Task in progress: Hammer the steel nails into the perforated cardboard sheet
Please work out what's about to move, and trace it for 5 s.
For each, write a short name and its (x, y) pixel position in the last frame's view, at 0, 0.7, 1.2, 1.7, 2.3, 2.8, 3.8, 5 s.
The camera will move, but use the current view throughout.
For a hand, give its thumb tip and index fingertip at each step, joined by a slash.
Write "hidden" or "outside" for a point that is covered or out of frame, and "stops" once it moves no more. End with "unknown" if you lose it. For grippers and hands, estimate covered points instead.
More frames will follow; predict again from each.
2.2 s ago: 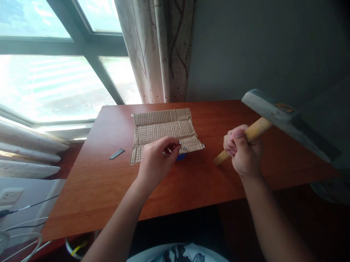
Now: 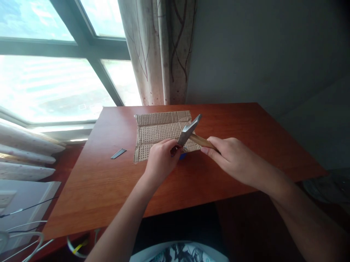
hammer with wooden handle and steel head: (197, 139) (199, 139) (198, 139) (200, 140) (198, 141) (197, 144) hidden (263, 123)
left hand: (179, 149)/(179, 152) (181, 149)/(182, 150) (181, 149)/(183, 150) (181, 148)/(183, 151) (180, 150)/(182, 152) (176, 151)/(178, 150) (136, 147)/(138, 144) (123, 157)/(123, 158)

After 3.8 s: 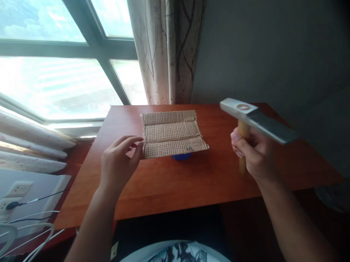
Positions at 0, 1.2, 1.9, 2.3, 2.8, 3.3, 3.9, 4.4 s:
hammer with wooden handle and steel head: hidden (275, 123) (271, 125) (275, 125) (277, 125) (263, 126) (209, 133) (208, 137)
steel nail: hidden (130, 149) (183, 145) (185, 144) (185, 145) stops
left hand: (142, 145)/(144, 142) (129, 154)/(129, 156) (181, 147)/(181, 147) (182, 146)/(183, 146) (183, 146)/(183, 146) (184, 147)/(185, 148) stops

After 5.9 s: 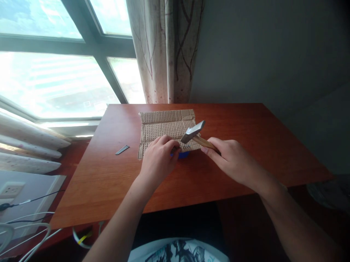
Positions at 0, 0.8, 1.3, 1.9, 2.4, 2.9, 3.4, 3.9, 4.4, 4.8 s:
hammer with wooden handle and steel head: (200, 141) (264, 123) (264, 122) (267, 122) (270, 123) (269, 123) (271, 123) (262, 121) (207, 133) (200, 136)
steel nail: hidden hidden hidden (126, 149) (129, 146) (181, 144) stops
left hand: (176, 149)/(179, 148) (122, 150)/(121, 147) (126, 149)/(125, 150) (126, 150)/(125, 152) (130, 149)/(128, 147) (179, 147)/(178, 146) (180, 145)/(180, 144) (181, 146)/(181, 146) stops
right hand: (202, 149)/(211, 157) (239, 122)/(240, 139) (239, 128)/(238, 142) (240, 127)/(240, 142) (243, 128)/(241, 143) (242, 128)/(242, 143) (242, 128)/(242, 143) (239, 127)/(237, 141) (212, 143)/(224, 153) (206, 146)/(220, 154)

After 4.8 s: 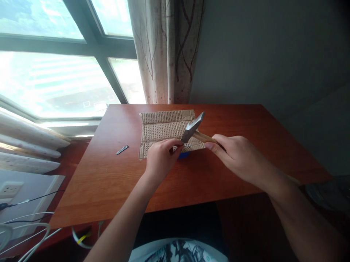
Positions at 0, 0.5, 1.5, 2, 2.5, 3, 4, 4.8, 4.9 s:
hammer with wooden handle and steel head: (200, 136) (200, 137) (198, 141) (208, 131) (268, 123) (263, 127) (266, 126) (269, 128) (268, 128)
steel nail: hidden hidden hidden hidden hidden (123, 151) (130, 143) (179, 144) (179, 144)
left hand: (180, 147)/(181, 147) (181, 147)/(181, 147) (176, 150)/(178, 149) (175, 149)/(177, 148) (129, 146)/(129, 144) (126, 150)/(125, 150) (132, 148)/(131, 145) (177, 146)/(177, 145) (177, 145)/(178, 144)
right hand: (206, 146)/(220, 154) (206, 146)/(217, 155) (201, 148)/(212, 157) (210, 142)/(217, 150) (243, 124)/(243, 141) (238, 129)/(239, 145) (239, 130)/(240, 146) stops

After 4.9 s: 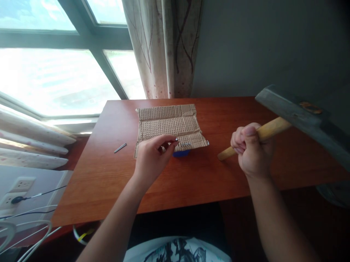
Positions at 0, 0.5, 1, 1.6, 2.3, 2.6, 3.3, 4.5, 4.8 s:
hammer with wooden handle and steel head: (282, 124) (281, 124) (223, 129) (198, 135) (197, 137) (197, 138) (196, 138) (196, 142) (196, 141)
right hand: (247, 127)/(248, 145) (245, 128)/(246, 146) (215, 139)/(222, 147) (201, 145)/(217, 156) (200, 145)/(217, 156) (199, 146)/(214, 157) (199, 146)/(214, 157) (199, 148)/(210, 157) (198, 148)/(209, 157)

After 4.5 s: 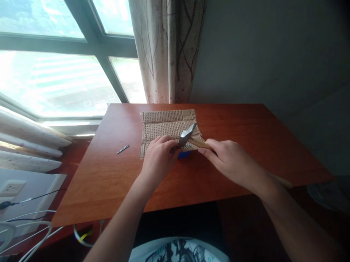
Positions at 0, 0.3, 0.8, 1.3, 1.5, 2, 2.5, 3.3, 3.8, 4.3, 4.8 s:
hammer with wooden handle and steel head: (197, 143) (197, 143) (197, 145) (246, 121) (259, 119) (256, 121) (254, 121) (258, 123) (259, 123) (255, 123) (202, 138)
steel nail: hidden hidden hidden hidden hidden (127, 148) (128, 148) (178, 143) stops
left hand: (178, 150)/(180, 149) (178, 149)/(180, 148) (178, 149)/(180, 148) (143, 140)/(144, 136) (127, 145)/(127, 141) (126, 147)/(125, 149) (128, 148)/(125, 152) (175, 145)/(177, 145) stops
right hand: (201, 149)/(210, 157) (200, 149)/(209, 157) (200, 151)/(209, 157) (230, 124)/(234, 138) (241, 121)/(240, 139) (240, 122)/(240, 139) (237, 125)/(237, 139) (240, 126)/(239, 142) (240, 126)/(239, 142) (237, 127)/(236, 141) (204, 145)/(213, 154)

